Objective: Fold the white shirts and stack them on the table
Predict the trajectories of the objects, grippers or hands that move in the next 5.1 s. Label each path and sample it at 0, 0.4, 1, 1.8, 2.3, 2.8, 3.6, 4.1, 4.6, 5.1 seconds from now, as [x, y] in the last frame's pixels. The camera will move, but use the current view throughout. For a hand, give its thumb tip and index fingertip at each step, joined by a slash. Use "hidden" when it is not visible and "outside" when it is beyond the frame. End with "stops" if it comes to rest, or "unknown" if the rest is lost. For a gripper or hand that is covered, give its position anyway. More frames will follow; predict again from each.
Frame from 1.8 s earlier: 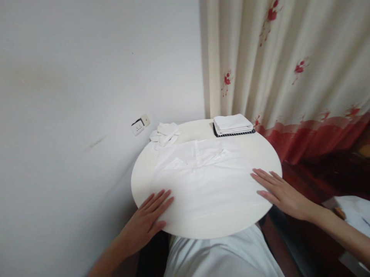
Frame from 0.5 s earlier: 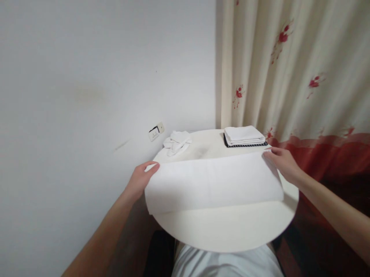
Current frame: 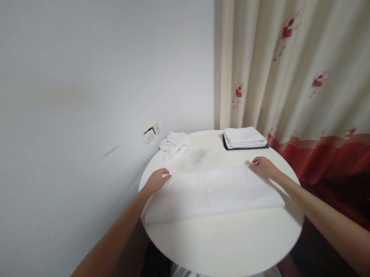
white shirt: [212, 193] [212, 195] [212, 195] [212, 195] [212, 195] [211, 195] [211, 160] [215, 187] stops
left hand: [170, 175]/[170, 173] [217, 192]/[218, 179] [175, 183]/[177, 174] [167, 210]/[171, 194] [173, 184]/[173, 174] [172, 185]/[174, 179] [164, 168]/[165, 170] [191, 175]/[195, 170] [205, 179]/[203, 168] [169, 177]/[168, 170]
right hand: [252, 164]/[252, 164] [217, 187]/[212, 175] [252, 169]/[251, 162] [249, 194]/[246, 180] [247, 171]/[244, 163] [244, 175]/[242, 174] [262, 162]/[249, 161] [236, 169]/[229, 163] [230, 175]/[232, 165] unknown

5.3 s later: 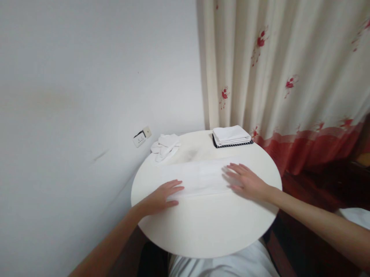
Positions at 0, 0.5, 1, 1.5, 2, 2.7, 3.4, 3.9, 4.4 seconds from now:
white shirt: [203, 178] [203, 180] [207, 183] [207, 183] [207, 183] [205, 180] [203, 169] [203, 171] [204, 180]
left hand: [176, 199]/[181, 186] [161, 205]/[174, 195] [204, 167]/[207, 161] [205, 169]/[204, 161] [200, 169]/[196, 162] [173, 172]/[172, 170] [165, 163]/[164, 161] [155, 185]/[162, 182] [192, 175]/[195, 170]
right hand: [234, 183]/[227, 173] [249, 184]/[236, 181] [206, 170]/[203, 160] [207, 170]/[205, 162] [219, 164]/[220, 158] [235, 160]/[230, 156] [234, 149]/[237, 147] [249, 166]/[244, 168] [223, 169]/[216, 164]

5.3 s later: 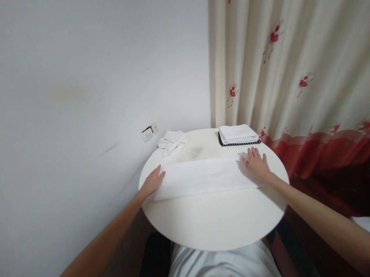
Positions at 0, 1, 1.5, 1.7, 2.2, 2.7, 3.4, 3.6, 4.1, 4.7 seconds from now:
white shirt: [207, 176] [210, 175] [213, 176] [217, 174] [223, 168] [224, 163] [246, 164] [247, 166] [246, 166] [243, 165]
left hand: [164, 172]/[161, 166] [168, 175]/[169, 165] [195, 152]/[199, 144] [213, 151]/[208, 141] [214, 182]/[218, 162] [209, 177]/[202, 156] [220, 177]/[233, 162] [219, 179]/[232, 163] [217, 181]/[229, 168] [230, 139]/[230, 145]
right hand: [243, 159]/[246, 151] [198, 184]/[197, 175] [206, 157]/[201, 161] [215, 142]/[210, 152] [217, 156]/[217, 154] [216, 140]/[215, 137] [253, 162]/[249, 159] [253, 165]/[250, 162] stops

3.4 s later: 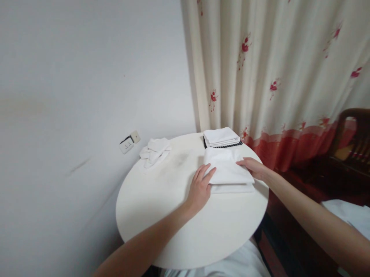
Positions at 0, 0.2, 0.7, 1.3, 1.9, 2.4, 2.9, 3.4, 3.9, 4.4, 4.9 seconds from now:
left hand: [205, 185]/[216, 168] [205, 187]/[216, 169] [202, 189]/[213, 174] [213, 145]/[214, 150] [213, 159]/[212, 155] [224, 173]/[225, 167] [225, 176]/[228, 171] [229, 187]/[234, 180] [230, 195]/[233, 180] [222, 175]/[224, 170] [201, 158]/[202, 156]
right hand: [236, 165]/[232, 162] [237, 168]/[233, 165] [237, 169]/[234, 166] [236, 169]/[234, 166] [234, 169]/[233, 167] [235, 167]/[235, 164] [236, 160]/[235, 154] [226, 163]/[224, 158] unknown

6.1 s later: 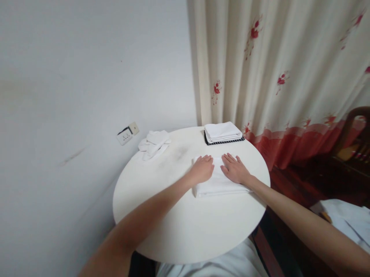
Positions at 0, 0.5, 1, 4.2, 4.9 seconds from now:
white shirt: [220, 177] [220, 177] [220, 177] [227, 114] [223, 126]
left hand: [213, 166]/[214, 161] [208, 164]/[207, 156] [208, 164]/[208, 157] [211, 117]/[210, 114] [210, 120]/[208, 116]
right hand: [222, 166]/[222, 157] [231, 158]/[230, 151] [223, 190]/[220, 175] unknown

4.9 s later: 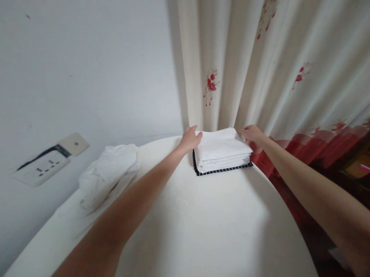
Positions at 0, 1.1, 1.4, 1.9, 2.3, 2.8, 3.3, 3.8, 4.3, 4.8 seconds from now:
white shirt: [109, 175] [109, 175] [109, 175] [109, 175] [109, 175] [109, 176] [104, 187] [113, 198] [125, 203] [137, 205]
left hand: [203, 135]/[199, 128] [172, 203]/[172, 189] [172, 218]/[173, 200] [171, 223]/[175, 204] [140, 209]/[145, 194] [104, 208]/[108, 199] [124, 209]/[128, 192] [144, 221]/[156, 201] [109, 206]/[111, 197] [109, 212]/[121, 193]
right hand: [237, 132]/[236, 133] [195, 187]/[189, 177] [181, 214]/[182, 196] [184, 215]/[184, 203] [186, 214]/[185, 205] [186, 213]/[185, 204] [186, 214]/[185, 204] [190, 209]/[185, 203] [160, 255]/[149, 231] [171, 232]/[169, 217]

